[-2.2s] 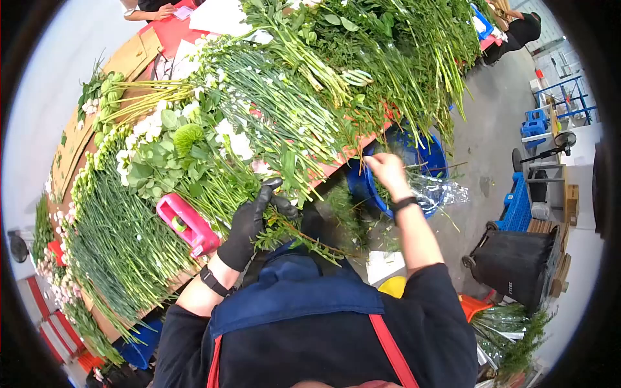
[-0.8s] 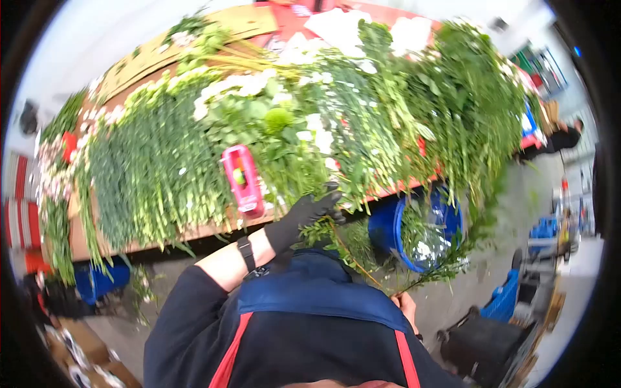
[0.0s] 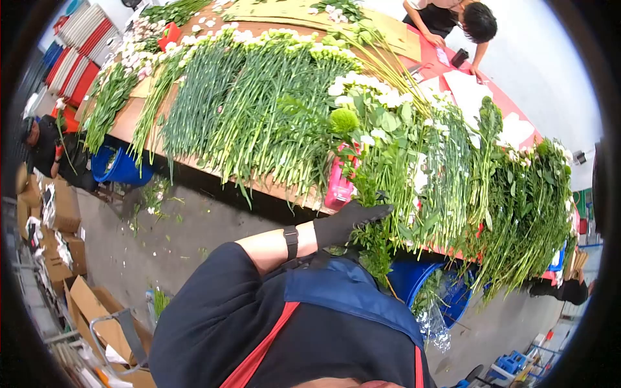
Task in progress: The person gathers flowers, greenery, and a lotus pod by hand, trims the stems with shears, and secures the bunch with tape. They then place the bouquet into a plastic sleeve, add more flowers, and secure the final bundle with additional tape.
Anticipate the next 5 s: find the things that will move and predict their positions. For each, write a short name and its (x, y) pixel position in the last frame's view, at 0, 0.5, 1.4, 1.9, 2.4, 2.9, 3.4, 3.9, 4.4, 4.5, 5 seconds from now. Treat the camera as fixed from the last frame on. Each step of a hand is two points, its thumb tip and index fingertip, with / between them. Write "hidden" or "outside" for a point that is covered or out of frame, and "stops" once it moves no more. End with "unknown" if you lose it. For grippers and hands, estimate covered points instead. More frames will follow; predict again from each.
mixed flower bouquet: (364, 184) (372, 188) (387, 187) (399, 185) (402, 181) (408, 183) (385, 180) (341, 177) (292, 160) (289, 161) (279, 142)
white rose stem: hidden hidden hidden hidden hidden hidden (422, 150) (425, 155) (358, 160) (328, 155) (295, 130)
left hand: (376, 223)/(382, 207) (379, 210)/(388, 206) (397, 231)/(402, 215) (418, 217)/(420, 212) (420, 196)/(420, 203) (428, 195)/(428, 207) (407, 192)/(411, 199) (365, 188)/(376, 197) (309, 185)/(326, 182) (306, 187)/(319, 188) (288, 178)/(300, 169)
right hand: (391, 308)/(393, 304) (381, 265)/(388, 250) (382, 249)/(381, 245) (392, 254)/(388, 248) (448, 187)/(449, 187) (444, 193)/(444, 193) (425, 182)/(423, 184) (419, 181)/(417, 180) (345, 237)/(343, 234) (323, 229)/(321, 224) (293, 202)/(295, 196)

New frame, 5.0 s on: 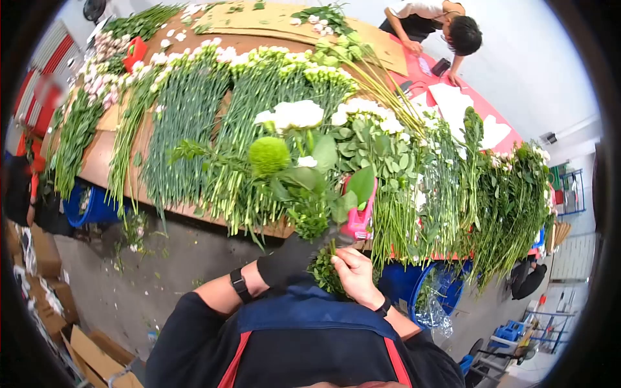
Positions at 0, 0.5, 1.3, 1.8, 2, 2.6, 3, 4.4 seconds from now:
mixed flower bouquet: (309, 199) (300, 158) (287, 155) (227, 181) (188, 194) (125, 217) (130, 180) (85, 185)
white rose stem: (325, 184) (309, 138) (290, 138) (231, 155) (187, 174) (117, 200) (124, 165) hidden
green lotus pod stem: hidden (377, 78) (376, 71) (279, 153) (210, 184) (129, 205) (133, 171) hidden
green carnation stem: hidden hidden hidden hidden hidden (316, 148) (289, 154) (87, 179)
left hand: (330, 240)/(338, 228) (327, 186)/(334, 186) (313, 169)/(324, 177) (250, 199)/(270, 198) (209, 230)/(222, 214) (142, 227)/(160, 229) (143, 186)/(165, 191) (88, 194)/(101, 193)
right hand: (334, 260)/(334, 253) (400, 104)/(399, 105) (397, 93)/(394, 99) (308, 224)/(307, 218) (233, 256)/(232, 248) (310, 161)/(316, 161) (284, 173)/(289, 176) (148, 170)/(152, 169)

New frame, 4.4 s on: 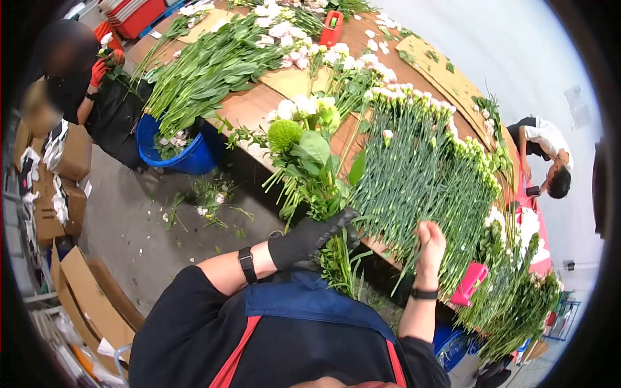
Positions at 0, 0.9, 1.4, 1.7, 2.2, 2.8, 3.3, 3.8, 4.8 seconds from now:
mixed flower bouquet: (320, 189) (366, 198) (365, 211) (355, 224) (361, 276) (351, 274) (351, 274) (359, 285) (343, 265)
green carnation stem: (332, 184) (382, 199) (400, 214) (398, 229) (400, 288) (384, 281) (387, 286) (395, 298) hidden
pale pink carnation stem: (425, 209) (394, 197) (412, 195) (409, 210) (415, 272) (402, 266) (415, 281) (421, 299) hidden
left hand: (345, 216)/(357, 219) (387, 249)/(391, 244) (360, 268)/(367, 257) (350, 269)/(361, 252) (365, 266)/(376, 257) (365, 260)/(382, 255) (376, 259)/(393, 252) (379, 260)/(396, 251) (349, 263)/(361, 256)
right hand: (421, 224)/(419, 223) (376, 286)/(378, 280) (345, 274)/(349, 271) (330, 267)/(332, 253) (394, 278)/(397, 266) (421, 323)/(440, 311) (427, 315)/(440, 301) (414, 347)/(443, 298) (322, 377)/(332, 337)

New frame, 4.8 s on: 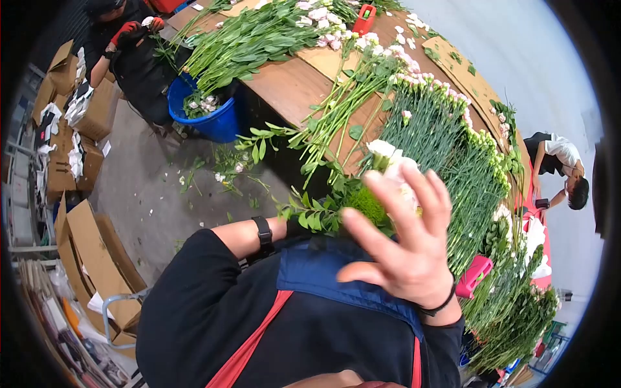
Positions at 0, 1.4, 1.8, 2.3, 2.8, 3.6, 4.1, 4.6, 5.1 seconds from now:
mixed flower bouquet: (361, 202) (230, 98) (236, 96) (245, 85) (317, 115) (446, 305) (481, 300) (486, 291) (460, 313)
pale pink rose stem: hidden (358, 85) (353, 78) (398, 6) (342, 112) (439, 320) (484, 300) (490, 288) hidden
left hand: (367, 198)/(378, 197) (251, 106)/(259, 112) (258, 105)/(265, 112) (269, 98)/(280, 105) (338, 140)/(350, 147) (441, 343)/(441, 341) (451, 332)/(469, 325) (466, 333)/(475, 328) (459, 320)/(461, 312)
right hand: (342, 272)/(357, 216) (349, 83)/(352, 89) (344, 80)/(350, 84) (390, 18)/(387, 18) (356, 208)/(357, 202) (375, 376)/(381, 370) (433, 343)/(447, 339) (471, 327)/(480, 323) (487, 339)/(495, 332)

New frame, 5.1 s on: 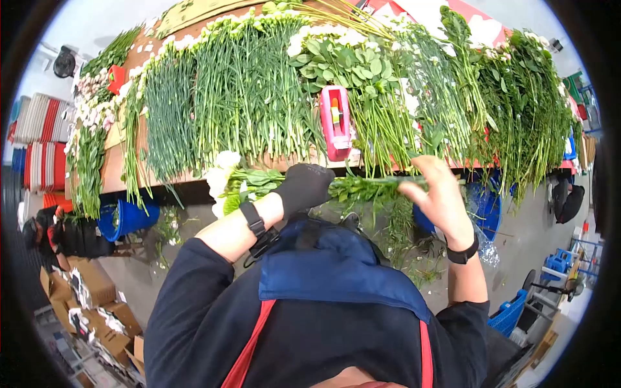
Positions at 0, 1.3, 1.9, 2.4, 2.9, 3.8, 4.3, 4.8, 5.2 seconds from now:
mixed flower bouquet: (320, 186) (338, 175) (340, 177) (432, 210) (423, 171) (576, 105) (551, 98) stops
green ball dianthus stem: hidden hidden hidden hidden hidden hidden hidden (486, 65) (474, 52)
left hand: (328, 195)/(324, 182) (350, 193)/(336, 178) (354, 191)/(343, 177) (418, 219)/(392, 225) (427, 187)/(433, 173) (511, 134)/(518, 120) (498, 128)/(500, 114) (489, 129)/(488, 120) (459, 128)/(457, 117)
right hand: (398, 188)/(407, 163) (351, 170)/(349, 164) (362, 169)/(352, 178) (427, 215)/(422, 195) (468, 234)/(467, 223) (568, 141)/(569, 141) (558, 139)/(559, 137) (490, 85)/(487, 88) (471, 55)/(470, 58)

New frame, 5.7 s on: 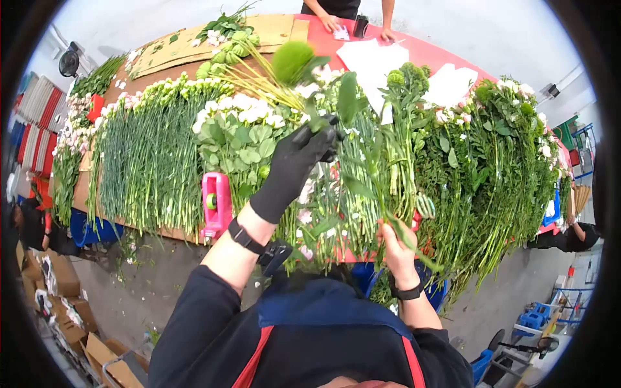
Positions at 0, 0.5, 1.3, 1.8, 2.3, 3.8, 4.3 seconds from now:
green ball dianthus stem: (349, 160) (343, 204) (347, 221) (347, 216) (362, 241) (340, 234) (326, 241)
leafy greenery sprig: hidden hidden hidden hidden hidden (448, 225) (407, 291)
left hand: (323, 136)/(330, 135) (330, 183)/(335, 172) (347, 219)/(348, 216) (341, 199)/(345, 200) (357, 231)/(361, 228) (332, 210)/(341, 205) (330, 223)/(342, 215)
right hand: (384, 226)/(380, 222) (355, 248)/(360, 231) (373, 235)/(368, 244) (393, 304)/(408, 288) (372, 242)/(370, 239) (439, 260)/(432, 262) (379, 368)/(376, 372)

